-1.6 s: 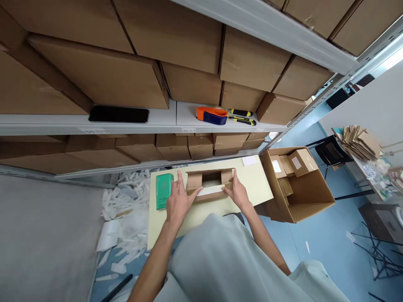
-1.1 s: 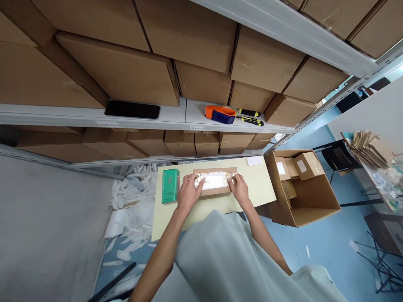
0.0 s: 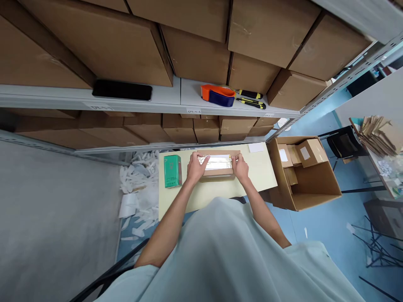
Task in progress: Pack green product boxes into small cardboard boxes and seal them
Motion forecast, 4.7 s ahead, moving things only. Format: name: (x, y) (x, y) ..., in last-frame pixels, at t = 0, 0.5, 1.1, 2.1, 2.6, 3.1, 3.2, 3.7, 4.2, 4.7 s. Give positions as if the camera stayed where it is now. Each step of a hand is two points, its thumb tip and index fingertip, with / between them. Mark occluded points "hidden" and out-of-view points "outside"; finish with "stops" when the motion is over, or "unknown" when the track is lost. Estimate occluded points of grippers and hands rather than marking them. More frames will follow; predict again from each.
small cardboard box: (217, 164) (219, 168) (213, 177) (224, 163) (223, 165) (229, 171) (229, 173) (227, 171) (226, 172) (224, 168)
left hand: (208, 157)/(202, 157) (209, 163)/(203, 163) (200, 174)/(191, 164) (213, 156)/(205, 150) (213, 151)/(208, 146) (219, 166)/(212, 160) (220, 167)/(213, 162) (218, 167)/(210, 163) (212, 167)/(206, 162) (219, 116)/(215, 104)
right hand: (233, 157)/(234, 160) (236, 163)/(236, 165) (240, 159)/(238, 167) (245, 167)/(247, 166) (240, 178)/(238, 179) (249, 165)/(249, 163) (245, 165)/(248, 161) (242, 165)/(247, 160) (238, 168)/(239, 161) (223, 106)/(222, 94)

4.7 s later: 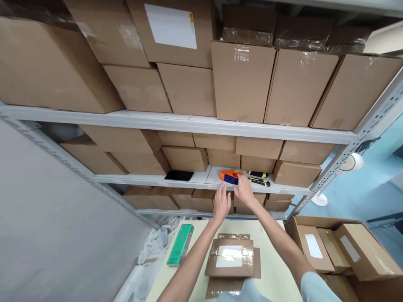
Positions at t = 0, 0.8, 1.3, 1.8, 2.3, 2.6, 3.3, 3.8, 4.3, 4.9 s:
small cardboard box: (231, 260) (231, 260) (231, 260) (231, 260) (231, 260) (231, 260) (231, 260) (221, 247) (240, 244) (252, 239)
orange and blue tape dispenser: (230, 177) (235, 218) (229, 245) (228, 260) (235, 278) (242, 255) (241, 252) (243, 253) (244, 258) (287, 253)
left hand: (228, 194)/(228, 184) (229, 237)/(229, 234) (210, 247)/(211, 236) (214, 249)/(215, 254) (209, 262)/(211, 266) (203, 253)/(203, 255) (213, 253)/(212, 257) (228, 267)/(219, 244) (239, 277)/(228, 241) (244, 273)/(228, 240)
right hand: (234, 186)/(235, 177) (231, 231)/(232, 227) (225, 259)/(225, 250) (229, 280)/(232, 271) (233, 289)/(245, 293) (239, 264)/(251, 265) (237, 259)/(247, 259) (238, 261)/(250, 259) (239, 266)/(253, 263) (286, 260)/(296, 263)

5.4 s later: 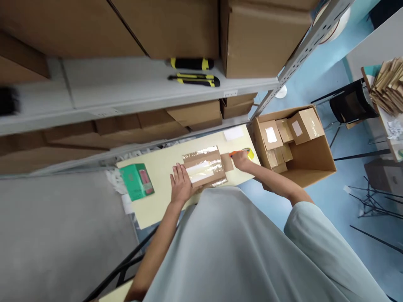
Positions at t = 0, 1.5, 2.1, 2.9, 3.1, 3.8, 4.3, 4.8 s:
small cardboard box: (205, 169) (191, 175) (202, 171) (188, 158) (196, 168) (182, 168) (185, 177) (184, 180)
orange and blue tape dispenser: (241, 154) (103, 77) stops
left hand: (205, 182)/(181, 166) (179, 183)/(164, 180) (188, 174)/(188, 177) (172, 192)/(174, 184) (177, 193)/(178, 188) (135, 187)/(151, 177) (176, 187)/(155, 179) (147, 198)/(148, 193)
right hand: (232, 165)/(234, 161) (199, 162)/(207, 143) (216, 161)/(220, 155) (221, 173)/(220, 168) (217, 180)/(220, 172) (212, 171)/(213, 164) (207, 176)/(209, 171) (217, 173)/(214, 160)

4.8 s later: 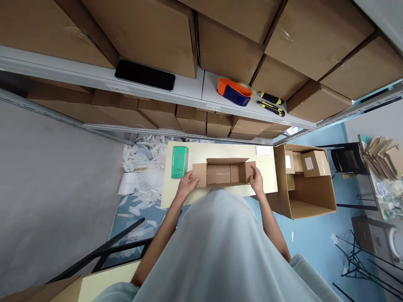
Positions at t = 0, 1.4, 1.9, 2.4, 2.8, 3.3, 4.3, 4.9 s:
small cardboard box: (225, 173) (162, 268) outside outside stops
left hand: (197, 177)/(197, 174) outside outside outside outside outside unknown
right hand: (252, 176)/(251, 165) (198, 244)/(191, 225) outside outside outside unknown

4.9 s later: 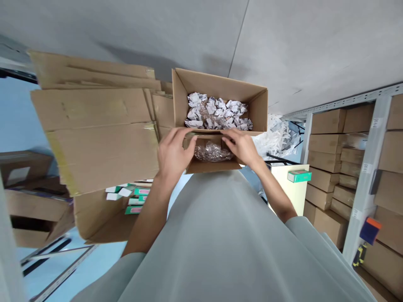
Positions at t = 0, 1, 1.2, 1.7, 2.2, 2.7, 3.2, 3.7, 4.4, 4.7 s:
small cardboard box: (212, 154) (212, 154) (212, 154) (212, 154) (212, 154) (212, 154) (214, 153) (236, 168) (294, 222) (301, 224)
clear bubble wrap piece: hidden hidden (212, 107) (214, 103) (209, 99) (216, 151) (209, 151) (229, 164) (280, 211) (288, 212)
left hand: (196, 137)/(198, 130) (200, 121)/(204, 119) (202, 121)/(203, 110) (210, 109)/(218, 104) (205, 109)/(199, 102) (205, 161)/(207, 156) (188, 161)/(181, 156) (209, 168)/(205, 171) (289, 208)/(285, 206) (300, 210)/(297, 207)

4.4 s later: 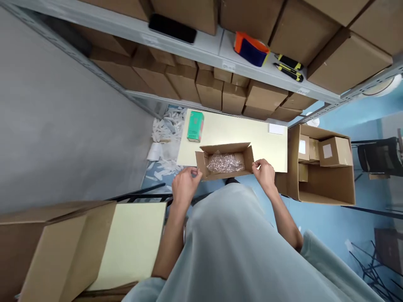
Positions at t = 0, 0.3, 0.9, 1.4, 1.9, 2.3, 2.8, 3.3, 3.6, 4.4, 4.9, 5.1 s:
small cardboard box: (225, 161) (236, 146) (230, 138) (233, 138) (233, 138) (233, 138) (233, 138) (233, 138) (232, 139) (184, 182) outside outside
green product box: (195, 126) (195, 126) (195, 126) (195, 126) (195, 122) (225, 115) (234, 139) (230, 140) (230, 139) (182, 185) outside outside
clear bubble wrap piece: (225, 163) (232, 149) (229, 144) (230, 146) (230, 146) (230, 146) (230, 146) (230, 146) (231, 150) (193, 190) (121, 281) (112, 288)
left hand: (197, 171)/(198, 174) (211, 149)/(210, 151) (204, 141)/(204, 143) (198, 133)/(187, 127) (197, 129)/(192, 129) (214, 131)/(210, 117) (218, 144)/(225, 135) (214, 138)/(216, 128) (210, 139)/(207, 140) (154, 206)/(157, 206) outside outside
right hand: (254, 164)/(253, 167) (262, 152)/(261, 155) (256, 145)/(256, 147) (255, 136)/(258, 145) (260, 139)/(261, 149) (256, 124)/(258, 117) (248, 143)/(244, 131) (247, 141)/(248, 139) (255, 146)/(254, 148) (217, 171)/(218, 174) (112, 253)/(120, 250) (87, 267)/(97, 263)

